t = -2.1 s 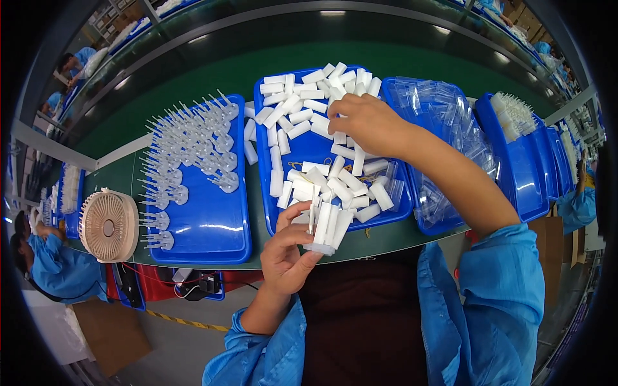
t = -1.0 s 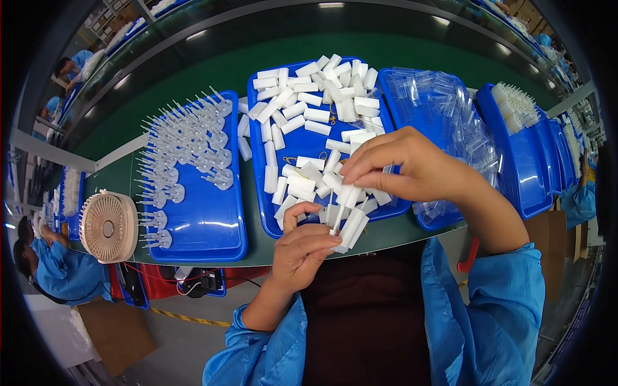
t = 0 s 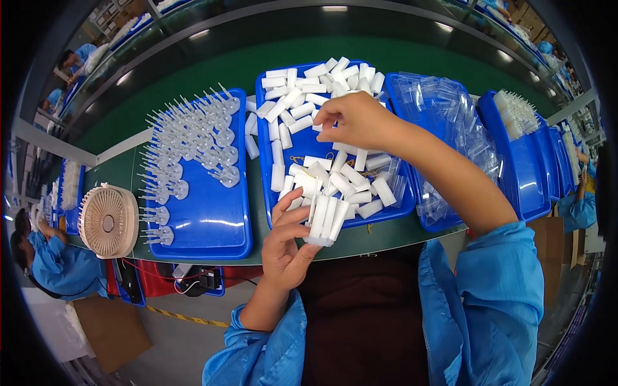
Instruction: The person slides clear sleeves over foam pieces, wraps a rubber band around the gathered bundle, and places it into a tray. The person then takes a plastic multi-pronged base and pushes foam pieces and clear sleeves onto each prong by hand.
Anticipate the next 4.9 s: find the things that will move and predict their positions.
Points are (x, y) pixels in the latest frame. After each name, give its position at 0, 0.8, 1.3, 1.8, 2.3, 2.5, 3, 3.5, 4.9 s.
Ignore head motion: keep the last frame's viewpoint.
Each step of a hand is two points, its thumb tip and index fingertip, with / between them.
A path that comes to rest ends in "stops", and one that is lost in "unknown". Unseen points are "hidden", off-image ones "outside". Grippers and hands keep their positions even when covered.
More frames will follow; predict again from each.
plastic multi-pronged base: (321, 234) (344, 234) (350, 239) (356, 241) (361, 248) (362, 254) (376, 239) (355, 237) (357, 222)
white foam piece: (318, 121) (342, 159) (361, 188) (375, 191) (377, 217) (371, 236) hidden hidden hidden
left hand: (324, 244)/(313, 232) (343, 247)/(339, 237) (350, 250)/(350, 239) (355, 252)/(357, 245) (363, 262)/(364, 250) (364, 265)/(350, 245) (366, 260)/(358, 243) (365, 244)/(356, 224) (363, 226)/(359, 209)
right hand: (324, 140)/(318, 125) (347, 158)/(322, 145) (357, 177)/(340, 174) (369, 196)/(369, 191) (381, 218)/(367, 204) (377, 238)/(369, 227) (380, 230)/(377, 219) (365, 244)/(357, 225) (412, 165)/(398, 138)

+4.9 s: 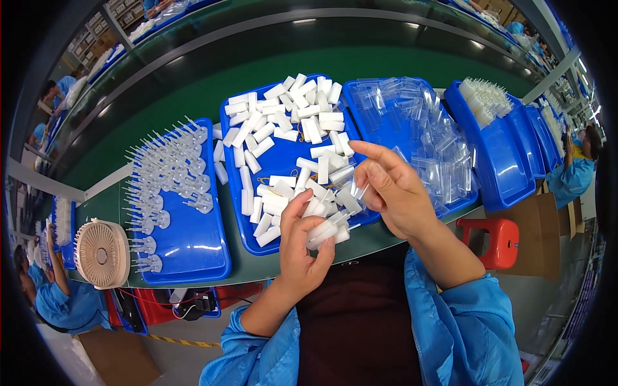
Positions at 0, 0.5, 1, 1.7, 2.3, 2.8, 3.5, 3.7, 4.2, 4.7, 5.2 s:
clear plastic sleeve: (360, 186) (362, 184) (362, 180) (365, 186) (363, 193) (353, 202) (350, 205) (348, 206) (341, 207) stops
left hand: (331, 237)/(323, 221) (332, 236)/(326, 221) (329, 235)/(324, 220) (331, 234)/(325, 220) (329, 230)/(324, 217) (330, 233)/(328, 220) (333, 230)/(327, 216) (327, 227)/(323, 216) (321, 222)/(317, 219) stops
right hand: (366, 173)/(352, 148) (362, 179)/(347, 160) (372, 175)/(355, 158) (381, 177)/(370, 165) (365, 193)/(358, 171) (352, 204)/(344, 176) (353, 200)/(341, 181) (350, 205)/(340, 185) (345, 207)/(338, 187) stops

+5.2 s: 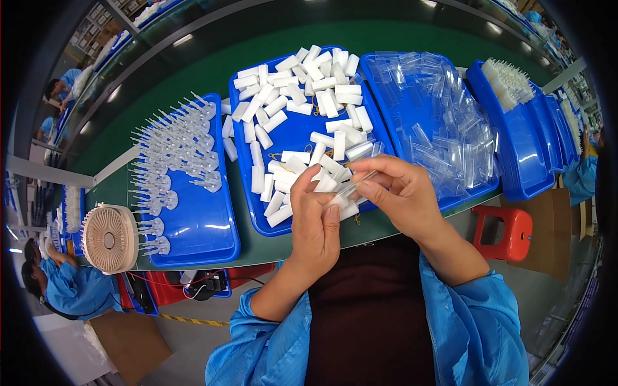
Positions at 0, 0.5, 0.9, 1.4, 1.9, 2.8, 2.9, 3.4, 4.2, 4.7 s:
plastic multi-pronged base: (338, 205) (330, 212) (318, 221) (333, 226) (344, 215) (334, 204) stops
clear plastic sleeve: (355, 184) (343, 204) (330, 223) hidden hidden hidden hidden hidden hidden hidden
clear plastic sleeve: hidden hidden hidden hidden (417, 129) (378, 169) (373, 169) (359, 178) (355, 183) (348, 191)
left hand: (336, 205)/(334, 198) (341, 221)/(327, 193) (333, 238)/(298, 207) (338, 235)/(335, 210) (351, 221)/(347, 203) (343, 210)/(338, 193) (341, 209)/(336, 193) (340, 208)/(331, 191) (337, 206)/(331, 190) (325, 202)/(329, 199)
right hand: (359, 187)/(351, 168) (355, 200)/(351, 179) (332, 234)/(344, 213) (344, 244)/(351, 228) (420, 134)/(425, 124) (384, 167)/(375, 143) (373, 172)/(366, 150) (366, 173)/(356, 160) (366, 180)/(359, 166) (360, 187)/(356, 171)

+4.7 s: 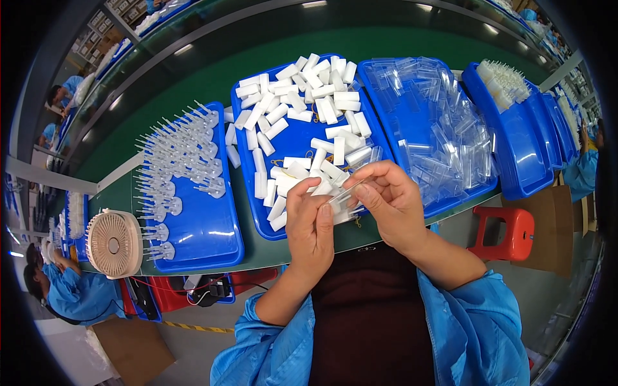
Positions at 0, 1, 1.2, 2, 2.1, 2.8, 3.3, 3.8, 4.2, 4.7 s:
plastic multi-pronged base: (334, 207) (332, 213) (324, 216) (340, 222) (342, 222) (331, 209) (333, 212) (331, 209) stops
clear plastic sleeve: (348, 194) (346, 200) (336, 214) hidden hidden hidden hidden hidden hidden hidden
clear plastic sleeve: hidden hidden hidden hidden hidden (423, 113) (380, 176) (366, 181) (356, 184) (354, 187)
left hand: (326, 205)/(330, 203) (338, 220)/(330, 199) (333, 235)/(316, 195) (341, 237)/(336, 206) (343, 233)/(338, 208) (340, 215)/(330, 199) (347, 218)/(341, 201) (346, 216)/(340, 197) (340, 212)/(330, 195) (337, 210)/(329, 194)
right hand: (359, 190)/(355, 175) (352, 199)/(357, 185) (343, 213)/(350, 197) (348, 243)/(352, 232) (352, 249)/(354, 234) (419, 122)/(427, 114) (372, 176)/(368, 165) (360, 191)/(360, 167) (352, 194)/(350, 167) (355, 194)/(351, 173)

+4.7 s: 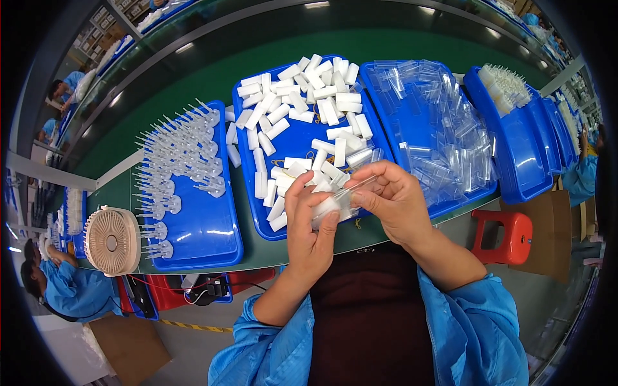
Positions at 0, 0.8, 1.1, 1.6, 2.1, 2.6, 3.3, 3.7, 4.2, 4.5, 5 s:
plastic multi-pronged base: (328, 208) (331, 208) (331, 211) (324, 215) (333, 222) (345, 227) (327, 207) stops
clear plastic sleeve: (355, 188) (347, 195) (346, 196) (340, 214) (345, 226) hidden hidden hidden hidden hidden hidden
clear plastic sleeve: hidden hidden hidden hidden hidden hidden (447, 90) (388, 152) (358, 175) (368, 166) (351, 179)
left hand: (337, 211)/(330, 195) (326, 205)/(329, 200) (322, 207)/(327, 201) (322, 264)/(291, 188) (331, 283)/(283, 196) (343, 236)/(337, 209) (327, 217)/(324, 193) (333, 215)/(327, 196) (331, 216)/(331, 200) (333, 213)/(329, 199) (336, 214)/(329, 199)
right hand: (356, 196)/(352, 174) (355, 200)/(351, 182) (352, 198)/(348, 181) (346, 219)/(349, 178) (350, 233)/(349, 185) (348, 250)/(343, 218) (435, 123)/(444, 115) (379, 155)/(380, 141) (350, 186)/(345, 154) (361, 177)/(359, 139) (351, 183)/(340, 156)

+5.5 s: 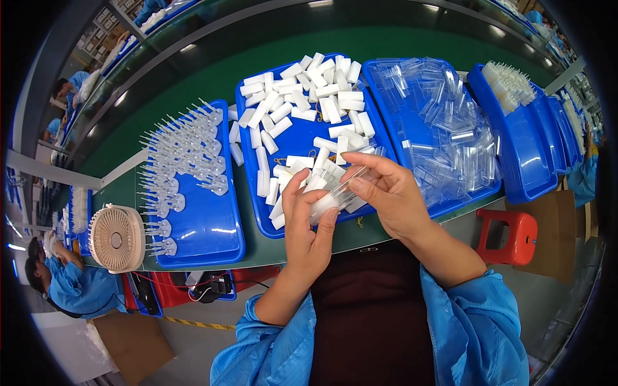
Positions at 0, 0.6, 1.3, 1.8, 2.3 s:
plastic multi-pronged base: (325, 203) (325, 202) (324, 204) (316, 209) (334, 225)
clear plastic sleeve: (351, 183) (342, 194) (335, 196) (333, 208) hidden
left hand: (335, 209)/(326, 194) (314, 201)/(321, 195) (312, 201)/(318, 197) (321, 259)/(285, 189) (331, 232)/(331, 209)
right hand: (353, 184)/(342, 156) (346, 195)/(340, 169) (339, 196)/(334, 174) (323, 223)/(332, 199) (339, 251)/(340, 223)

